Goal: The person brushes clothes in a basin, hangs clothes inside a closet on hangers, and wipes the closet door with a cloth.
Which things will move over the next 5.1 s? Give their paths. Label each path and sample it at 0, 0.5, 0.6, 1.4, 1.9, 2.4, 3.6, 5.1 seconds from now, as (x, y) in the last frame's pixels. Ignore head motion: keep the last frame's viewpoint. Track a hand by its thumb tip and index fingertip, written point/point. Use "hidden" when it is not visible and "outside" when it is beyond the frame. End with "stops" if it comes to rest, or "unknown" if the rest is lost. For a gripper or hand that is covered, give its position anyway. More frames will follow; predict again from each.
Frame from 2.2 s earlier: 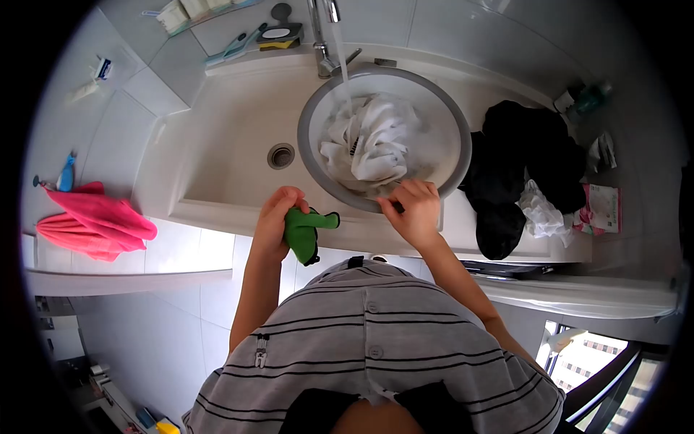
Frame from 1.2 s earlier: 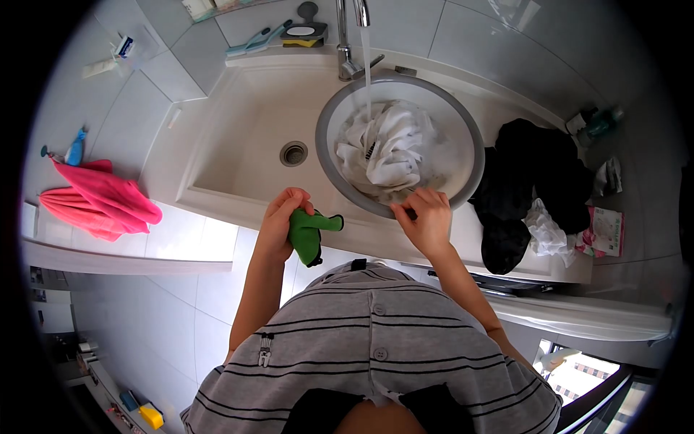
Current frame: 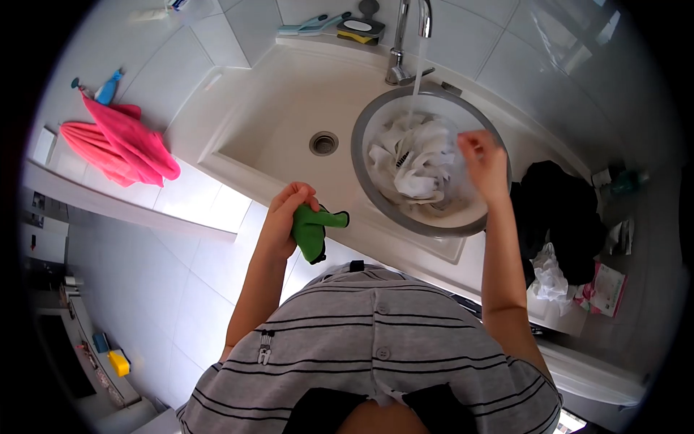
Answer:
green cloth with black trim: (313, 230) (300, 238) (299, 240) (296, 242) (330, 227) (342, 170) (339, 180) (337, 179)
left hand: (304, 187)/(311, 193) (269, 205)/(282, 207) (267, 210)/(280, 212) (259, 214)/(275, 215) (299, 198)/(311, 199) (345, 146)/(340, 139) (358, 147)/(352, 131) (355, 146)/(350, 128)
right hand: (459, 142)/(462, 138) (437, 89)/(440, 80) (431, 86)/(434, 76) (429, 85)/(433, 72) (431, 88)/(433, 74) (426, 83)/(428, 69) (426, 79)/(425, 66) (422, 73)/(424, 57)

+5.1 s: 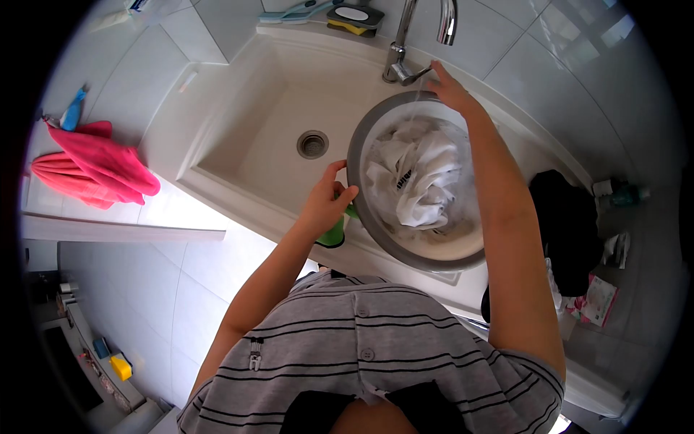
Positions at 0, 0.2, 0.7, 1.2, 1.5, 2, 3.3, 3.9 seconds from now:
green cloth with black trim: (334, 230) (333, 232) (339, 246) (335, 242) (332, 239) (334, 239) (343, 231) (341, 232)
white garment: (419, 179) (419, 179) (424, 186) (423, 178) (430, 183) (427, 186) (444, 193) (444, 193)
left hand: (354, 190)/(346, 165) (353, 192)/(345, 166) (360, 204)/(350, 177) (354, 198)/(346, 172) (350, 195)/(343, 170) (352, 196)/(346, 171) (361, 189)/(355, 167) (359, 192)/(353, 168)
right hand: (428, 83)/(431, 62) (429, 82)/(433, 64) (416, 161)/(416, 154) (496, 163)/(494, 164) (515, 173)/(511, 165) (478, 219)/(469, 217) (519, 224)/(525, 209) (509, 223)/(513, 210)

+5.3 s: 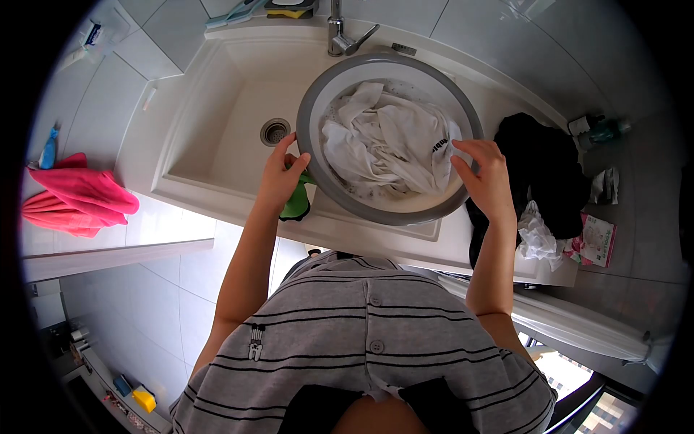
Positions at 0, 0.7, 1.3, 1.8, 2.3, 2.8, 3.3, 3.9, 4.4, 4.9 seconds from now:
green cloth with black trim: (297, 201) (296, 199) (295, 206) (296, 206) (295, 200) (284, 192) (278, 201) (266, 210) (256, 218) (256, 217)
white garment: (389, 140) (382, 140) (355, 97) (375, 125) (387, 136) (387, 136) (387, 136) (376, 142) (364, 146) (373, 151)
left hand: (308, 157)/(300, 136) (307, 156)/(298, 135) (305, 161)/(295, 139) (307, 161)/(297, 139) (306, 154)/(296, 135) (288, 144)/(286, 134) (276, 152)/(280, 141) unknown
right hand: (456, 160)/(458, 146) (456, 132)/(460, 135) outside (449, 84)/(449, 83) (480, 157)/(475, 151) (480, 161)/(480, 150) (461, 163)/(462, 152) (401, 129)/(401, 130) (372, 130)/(374, 130) (401, 143)/(401, 132)

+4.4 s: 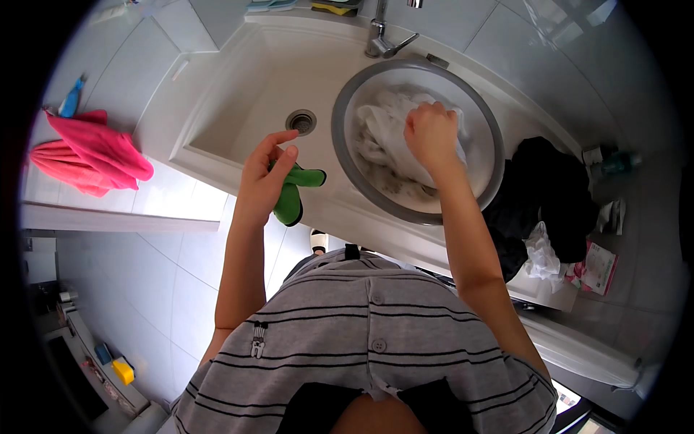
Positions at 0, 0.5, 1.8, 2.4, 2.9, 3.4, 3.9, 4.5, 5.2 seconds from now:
green cloth with black trim: (291, 195) (293, 194) (358, 160) (474, 163) (468, 168) (390, 181) (314, 193) (182, 200) (180, 159)
white garment: (399, 141) (408, 147) (427, 125) stops
left hand: (294, 147)/(297, 136) (298, 144)/(301, 132) (364, 116)/(364, 103) (475, 140)/(464, 101) (448, 149)/(450, 106) (380, 184)/(410, 141) (299, 181)/(318, 138) (161, 193)/(178, 171) (168, 155)/(181, 141)
right hand: (412, 126)/(414, 126) (442, 142)/(443, 132) (514, 126)/(516, 120) (490, 148)/(484, 121) (479, 146)/(473, 159) (404, 188)/(403, 169) (346, 202)/(339, 178) (229, 38)/(230, 38) outside

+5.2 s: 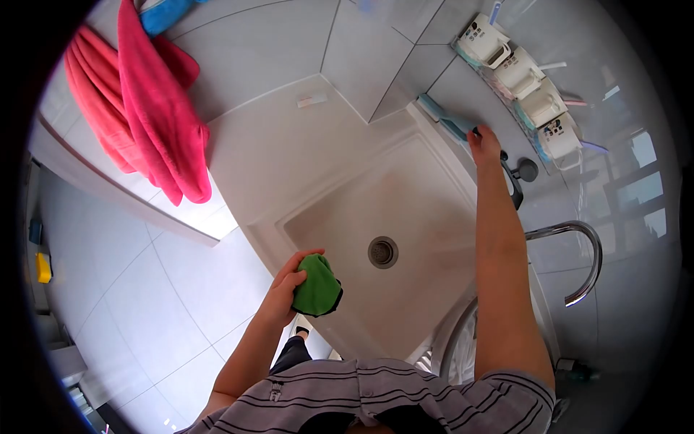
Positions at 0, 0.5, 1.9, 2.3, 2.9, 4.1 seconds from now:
green cloth with black trim: (317, 285) (345, 295) (499, 368) (499, 368) (495, 373) (493, 377)
white garment: (464, 353) (464, 353) (464, 353) (464, 353) (464, 353) (485, 348)
light blue scrub brush: (453, 125) (450, 134) (514, 383) (507, 390) (522, 395) (513, 331)
left hand: (305, 271)/(320, 252) (337, 279)/(356, 258) (514, 352)/(515, 345) (513, 351)/(515, 344) (511, 358)/(513, 348) (508, 361)/(511, 351)
right hand: (481, 125)/(480, 126) (475, 153)/(469, 151) (523, 406)/(529, 396) (519, 413)/(525, 401) (529, 420)/(535, 409) (525, 356)/(528, 346)

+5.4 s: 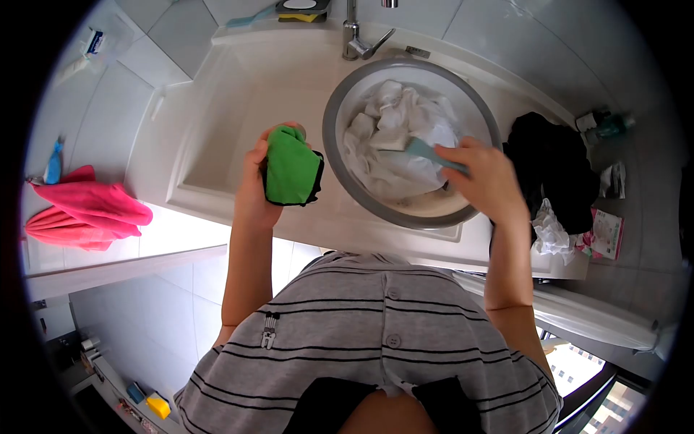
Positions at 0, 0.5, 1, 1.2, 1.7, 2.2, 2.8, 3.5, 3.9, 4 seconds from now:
green cloth with black trim: (292, 166) (304, 176) (261, 213) (204, 241) (119, 285) (100, 271) (97, 274) (190, 398) (172, 390) (160, 388)
light blue scrub brush: (416, 148) (470, 150) (479, 133) (427, 158) (193, 98) (187, 86) (154, 99) hidden hidden hidden
left hand: (264, 142)/(294, 128) (270, 149)/(302, 130) (223, 196)/(253, 171) (172, 227)/(195, 203) (104, 281)/(110, 264) (87, 271)/(93, 257) (85, 273)/(94, 259) (185, 410)/(181, 395) (171, 400)/(168, 393) (160, 398)/(158, 391)
right hand: (452, 171)/(441, 152) (497, 181)/(490, 157) (498, 169)/(499, 147) (453, 182)/(459, 162) (211, 116)/(220, 108) (189, 94)/(189, 95) (156, 107)/(165, 101) (193, 393)/(190, 389) (160, 372)/(162, 373) (146, 367)/(151, 372)

